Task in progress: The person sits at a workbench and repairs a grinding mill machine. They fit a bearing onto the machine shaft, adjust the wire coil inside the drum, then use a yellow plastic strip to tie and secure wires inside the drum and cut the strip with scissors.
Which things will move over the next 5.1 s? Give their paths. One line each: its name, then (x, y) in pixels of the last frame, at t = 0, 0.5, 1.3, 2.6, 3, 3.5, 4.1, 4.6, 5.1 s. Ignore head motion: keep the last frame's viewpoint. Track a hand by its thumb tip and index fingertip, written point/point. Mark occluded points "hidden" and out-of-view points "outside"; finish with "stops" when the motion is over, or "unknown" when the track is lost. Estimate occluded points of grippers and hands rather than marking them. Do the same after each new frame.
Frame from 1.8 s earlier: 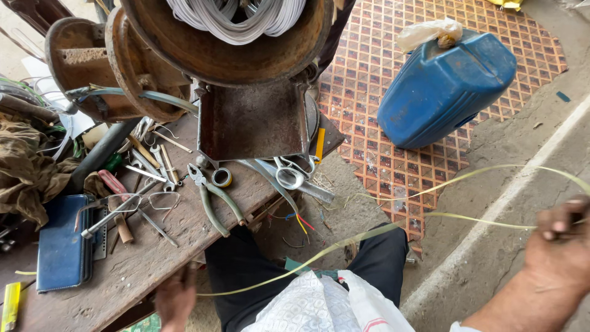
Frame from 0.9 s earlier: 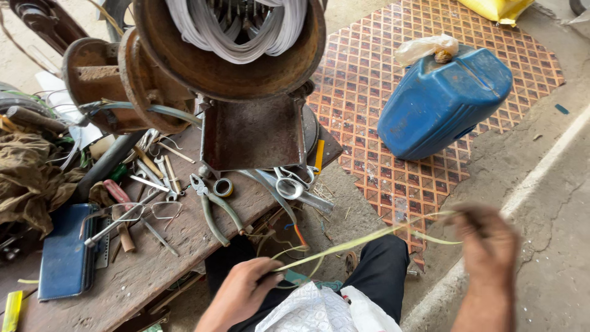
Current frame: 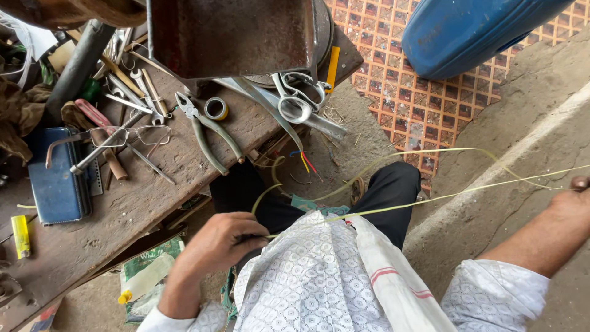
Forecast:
yellow plastic strip: (415, 202) (355, 200) (319, 188) (295, 163) (279, 159) (289, 126) (396, 58) (282, 150) (308, 143)
metal-framed eyeglasses: (132, 136) (132, 136) (132, 136) (132, 136) (132, 136) (132, 136) (132, 136) (133, 150) (3, 186)
left hand: (266, 244)/(265, 235) (176, 231)/(175, 220) (293, 210)/(288, 201) (271, 180)/(270, 167) (255, 173)/(250, 160) (209, 140)/(185, 128) (46, 123)/(40, 124) (74, 185)/(44, 174) outside
right hand: (570, 161)/(577, 158) (541, 156)/(546, 154) (368, 173)/(366, 157) (314, 180)/(309, 146) (307, 165)/(305, 152) (316, 142)/(320, 95) (442, 83)/(448, 75) (326, 145)/(331, 139) (340, 140)/(343, 134)

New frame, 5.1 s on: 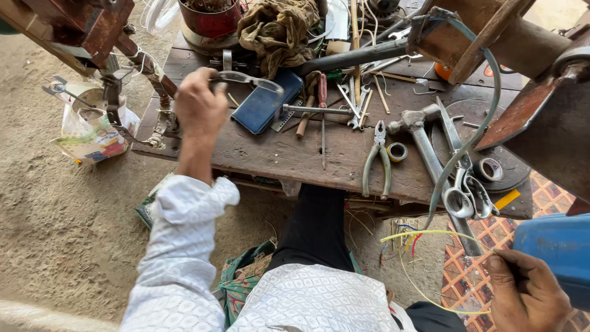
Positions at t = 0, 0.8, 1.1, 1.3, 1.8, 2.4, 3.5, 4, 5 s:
yellow plastic strip: (456, 234) (434, 240) (428, 241) (436, 244) (439, 238) (436, 242) (418, 238) (410, 238) (403, 238)
metal-framed eyeglasses: (251, 81) (238, 80) stops
green-handled wire hook tool: (334, 76) (334, 76) (338, 79) (345, 79) (401, 96) (568, 101) outside outside (575, 112)
left hand: (228, 80)/(219, 68) (338, 79)/(348, 65) (336, 82)/(341, 66) (349, 74)/(359, 59) (472, 114)/(491, 65) (552, 180)/outside outside outside outside
right hand: (491, 256)/(496, 255) (459, 261)/(463, 254) (450, 263)/(454, 257) (456, 264)/(459, 259) (463, 262)/(466, 257) (456, 263)/(457, 259) (436, 257)/(436, 253) (431, 257)/(428, 254) (419, 253)/(419, 250)

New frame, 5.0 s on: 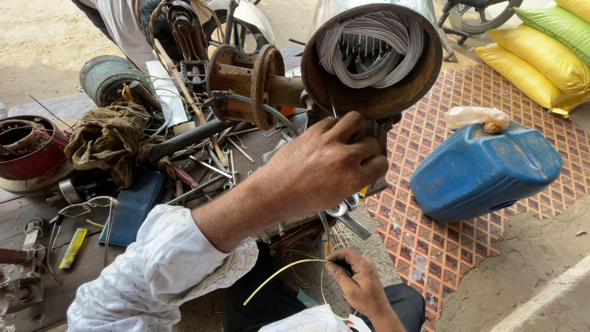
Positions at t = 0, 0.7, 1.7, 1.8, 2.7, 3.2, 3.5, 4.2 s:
yellow plastic strip: (312, 260) (302, 268) (300, 268) (301, 269) (317, 251) (478, 160) (439, 150) (375, 184)
green-handled wire hook tool: (339, 122) (321, 116) (324, 132) (318, 120) (343, 106) (335, 109) (325, 121) (295, 155)
left hand: (365, 178)/(374, 165) (327, 171)/(336, 163) (331, 138)/(345, 145) (324, 125)/(342, 129) (324, 152)/(337, 155) (323, 164)/(340, 160) (310, 167)/(333, 159) (333, 167)/(330, 149)
right hand: (329, 265)/(329, 262) (318, 271)/(319, 268) (316, 271)/(318, 269) (317, 271)/(319, 269) (342, 259)/(342, 256) (509, 206)/(532, 212) (503, 206)/(531, 206) (440, 242)/(432, 230)

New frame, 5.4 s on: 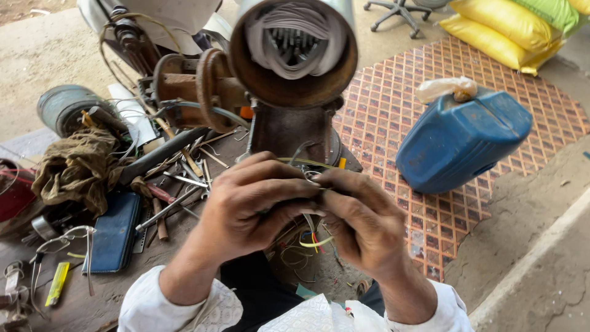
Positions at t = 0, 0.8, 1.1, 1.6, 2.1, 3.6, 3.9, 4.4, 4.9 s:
yellow plastic strip: (315, 166) (327, 184) (321, 176) (321, 180) (315, 173) (307, 176) (307, 165) (300, 173) (317, 186)
green-handled wire hook tool: (290, 164) (309, 161) (291, 177) (285, 173) (282, 176) (284, 159) (265, 174) (260, 169) (235, 165)
left hand: (311, 211)/(312, 187) (325, 197)/(325, 182) (320, 183)/(314, 174) (314, 180)/(309, 167) (309, 179)/(306, 162) (292, 174)/(291, 165) (292, 172)/(287, 152) (279, 169)/(280, 148) (246, 157)/(214, 120)
right hand: (317, 204)/(320, 197) (320, 202)/(331, 195) (320, 196)/(328, 180) (322, 188)/(329, 175) (323, 178)/(330, 170) (311, 181)/(316, 171) (314, 177)/(321, 169) (308, 182)/(317, 174) (324, 197)/(331, 189)

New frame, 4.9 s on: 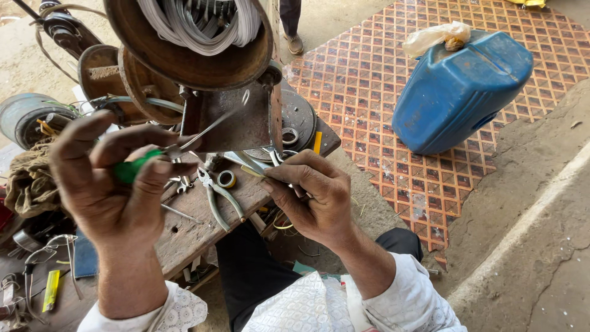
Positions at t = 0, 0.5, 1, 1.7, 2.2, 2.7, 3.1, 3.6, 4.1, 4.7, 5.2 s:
yellow plastic strip: (254, 172) (261, 175) (264, 171) (259, 116) (227, 72) (190, 42) (192, 40) (194, 36) (312, 116) (184, 43) (167, 49)
green-handled wire hook tool: (146, 164) (143, 156) (144, 161) (199, 127) (203, 128) (205, 125) (203, 123) (206, 124) (208, 137) (178, 166) (187, 188)
left hand: (159, 154)/(106, 118) (154, 159)/(132, 143) (158, 164)/(120, 139) (201, 146)/(202, 131) (212, 153)/(210, 137) (212, 154)/(210, 133) (216, 154)/(208, 130) (217, 151)/(209, 128) (211, 146)/(202, 125) (191, 167)/(172, 143) (198, 196)/(186, 181)
right hand: (265, 183)/(270, 174) (274, 186)/(278, 176) (272, 180)/(277, 171) (276, 130)/(274, 114) (248, 90)/(247, 85) (212, 56)/(203, 43) (204, 44)/(199, 35) (204, 45)/(203, 36) (212, 43)/(207, 43) (211, 64)/(194, 43) (210, 58)/(202, 49)

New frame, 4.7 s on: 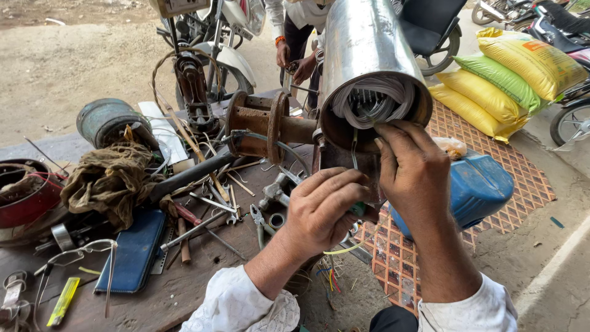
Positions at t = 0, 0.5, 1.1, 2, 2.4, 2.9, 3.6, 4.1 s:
yellow plastic strip: (371, 120) (366, 122) (370, 120) (394, 146) (383, 135) stops
green-handled wire hook tool: (358, 205) (353, 224) (337, 209) (346, 199) (350, 195) stops
left hand: (366, 208)/(364, 187) (358, 232)/(361, 218) (340, 222)/(345, 212) unknown
right hand: (383, 138)/(381, 123) (380, 133)/(381, 127) (388, 142)/(389, 134) (399, 168)/(400, 162) (396, 163)/(397, 157) (398, 165)/(399, 158) (395, 163)/(399, 154) (393, 160)/(397, 153)

